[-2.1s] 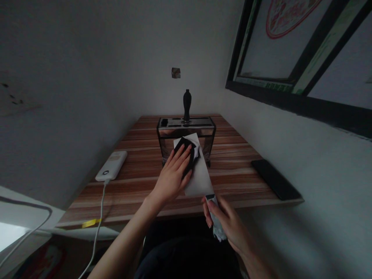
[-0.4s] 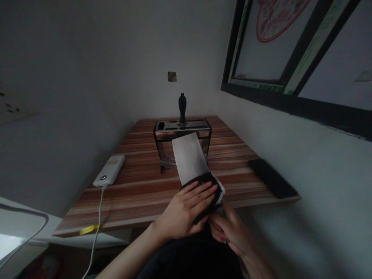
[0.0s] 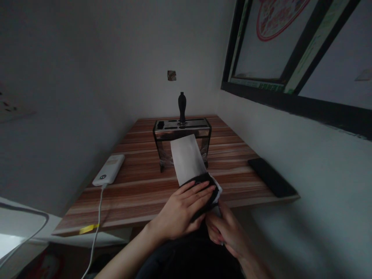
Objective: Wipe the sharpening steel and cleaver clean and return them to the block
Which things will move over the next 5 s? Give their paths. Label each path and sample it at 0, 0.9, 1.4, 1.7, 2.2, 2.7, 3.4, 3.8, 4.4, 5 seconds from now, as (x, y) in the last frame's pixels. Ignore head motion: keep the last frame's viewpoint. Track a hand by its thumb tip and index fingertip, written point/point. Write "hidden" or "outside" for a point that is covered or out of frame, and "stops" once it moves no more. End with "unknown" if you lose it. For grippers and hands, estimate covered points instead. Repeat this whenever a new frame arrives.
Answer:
steel cleaver with grey handle: (195, 178) (187, 188) (190, 187) (191, 182) (193, 178) (192, 180) (189, 187) (189, 186) (191, 183) (193, 180)
black cloth with white edge: (202, 195) (174, 151) (182, 159) (192, 177) (202, 191) (199, 189) (179, 150) (177, 148) (191, 168) (201, 193)
left hand: (202, 212)/(215, 194) (178, 163)/(182, 146) (185, 174)/(191, 158) (192, 191)/(201, 175) (202, 211)/(214, 193) (201, 210)/(210, 190) (185, 164)/(189, 146) (184, 160)/(187, 142) (196, 187)/(200, 168) (205, 218)/(211, 196)
right hand: (203, 209)/(205, 207) (197, 217)/(197, 219) (200, 215)/(199, 217) (201, 211)/(201, 213) (204, 208)/(203, 205) (202, 210)/(202, 208) (197, 217)/(196, 216) (199, 218)/(197, 216) (200, 214)/(199, 213) (203, 214)/(205, 213)

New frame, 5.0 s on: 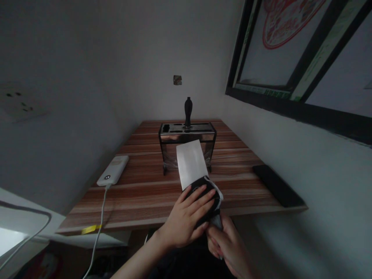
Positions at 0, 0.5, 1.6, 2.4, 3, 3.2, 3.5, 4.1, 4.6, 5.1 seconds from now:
steel cleaver with grey handle: (197, 184) (196, 185) (190, 194) (198, 186) (198, 186) (197, 184) (194, 189) (192, 195) (192, 194) (197, 186)
black cloth with white edge: (205, 198) (203, 196) (180, 153) (202, 189) (205, 201) (203, 195) (194, 179) (182, 153) (183, 156) (202, 191)
left hand: (208, 225)/(215, 202) (206, 221)/(214, 199) (185, 164)/(189, 147) (206, 212)/(214, 192) (207, 224)/(218, 204) (208, 219)/(216, 197) (200, 198)/(205, 177) (186, 165)/(191, 149) (188, 171)/(192, 153) (205, 215)/(215, 195)
right hand: (206, 221)/(208, 220) (204, 219)/(205, 217) (199, 229)/(196, 227) (206, 218)/(204, 213) (208, 221)/(208, 218) (207, 219)/(206, 218) (203, 224)/(200, 222) (201, 229)/(198, 227) (202, 229)/(199, 228) (208, 221)/(205, 218)

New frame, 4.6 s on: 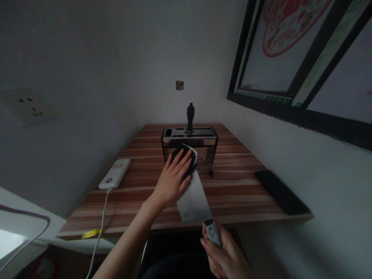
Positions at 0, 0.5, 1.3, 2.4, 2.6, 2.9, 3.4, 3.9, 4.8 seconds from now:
steel cleaver with grey handle: (194, 200) (198, 192) (198, 194) (193, 201) (194, 201) (198, 196) (202, 194) (197, 196) (192, 202)
black cloth with white edge: (185, 160) (204, 197) (202, 196) (180, 160) (182, 161) (195, 179) (208, 206) (205, 209) (181, 162)
left hand: (189, 176)/(194, 158) (206, 222)/(217, 201) (207, 219)/(215, 198) (185, 169)/(188, 153) (187, 175)/(191, 158) (199, 197)/(207, 179) (211, 230)/(222, 208) (207, 236)/(220, 213) (185, 174)/(189, 157)
right hand: (204, 236)/(200, 235) (210, 228)/(207, 225) (207, 227)/(206, 226) (204, 239)/(201, 235) (204, 238)/(202, 236) (208, 234)/(207, 231) (213, 230)/(210, 223) (209, 231)/(205, 224) (202, 238)/(199, 236)

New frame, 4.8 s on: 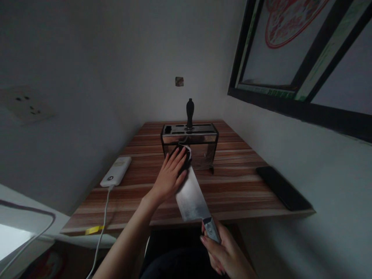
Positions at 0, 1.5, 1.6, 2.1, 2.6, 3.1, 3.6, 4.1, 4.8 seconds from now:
steel cleaver with grey handle: (192, 198) (199, 193) (198, 193) (193, 195) (194, 198) (193, 200) (195, 197) (202, 191) (200, 192)
black cloth with white edge: (181, 159) (209, 210) (208, 210) (196, 191) (185, 165) (180, 158) (191, 178) (211, 205) (207, 197)
left hand: (185, 171)/(189, 154) (211, 238)/(223, 215) (211, 239)/(223, 217) (197, 212)/(207, 194) (187, 180)/(194, 163) (181, 168)/(186, 151) (193, 192)/(200, 175) (214, 232)/(225, 210) (210, 219)/(220, 198)
right hand: (203, 234)/(200, 232) (214, 229)/(210, 222) (213, 230)/(209, 223) (206, 234)/(203, 227) (206, 235)/(202, 230) (206, 236)/(203, 232) (207, 235)/(203, 231) (215, 229)/(211, 222) (214, 229)/(210, 224)

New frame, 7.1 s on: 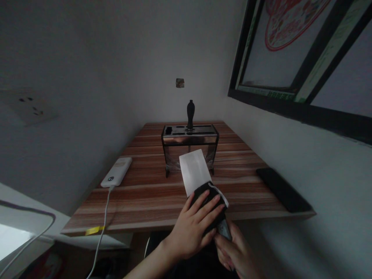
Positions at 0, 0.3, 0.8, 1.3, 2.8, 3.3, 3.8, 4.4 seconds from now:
steel cleaver with grey handle: (202, 193) (202, 192) (198, 195) (196, 197) (200, 194) (198, 195) (196, 197) (199, 196)
black cloth with white edge: (209, 204) (209, 205) (194, 179) (184, 158) (207, 206) (195, 180) (183, 159) (196, 179)
left hand: (214, 229)/(223, 206) (214, 231)/(223, 208) (198, 196)/(206, 177) (187, 166)/(191, 149) (211, 232)/(221, 210) (199, 198)/(207, 179) (187, 169)/(190, 153) (200, 196)/(208, 179)
right hand: (215, 229)/(211, 221) (214, 230)/(211, 223) (209, 232)/(206, 229) (208, 235)/(203, 231) (213, 231)/(210, 221) (210, 233)/(207, 230) (207, 234)/(204, 231) (210, 232)/(207, 229)

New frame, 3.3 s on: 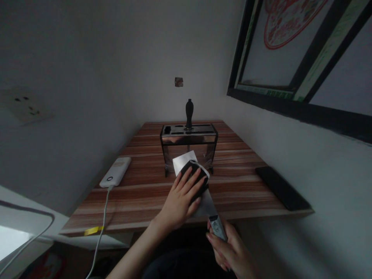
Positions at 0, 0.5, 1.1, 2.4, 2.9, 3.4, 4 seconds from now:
black cloth with white edge: (194, 179) (182, 158) (195, 179) (202, 193) (186, 162) (183, 159) (209, 204)
left hand: (198, 197)/(206, 178) (186, 168)/(189, 152) (199, 196)/(207, 178) (205, 212)/(215, 193) (192, 175)/(196, 158) (188, 170)/(191, 153) (213, 229)/(224, 206)

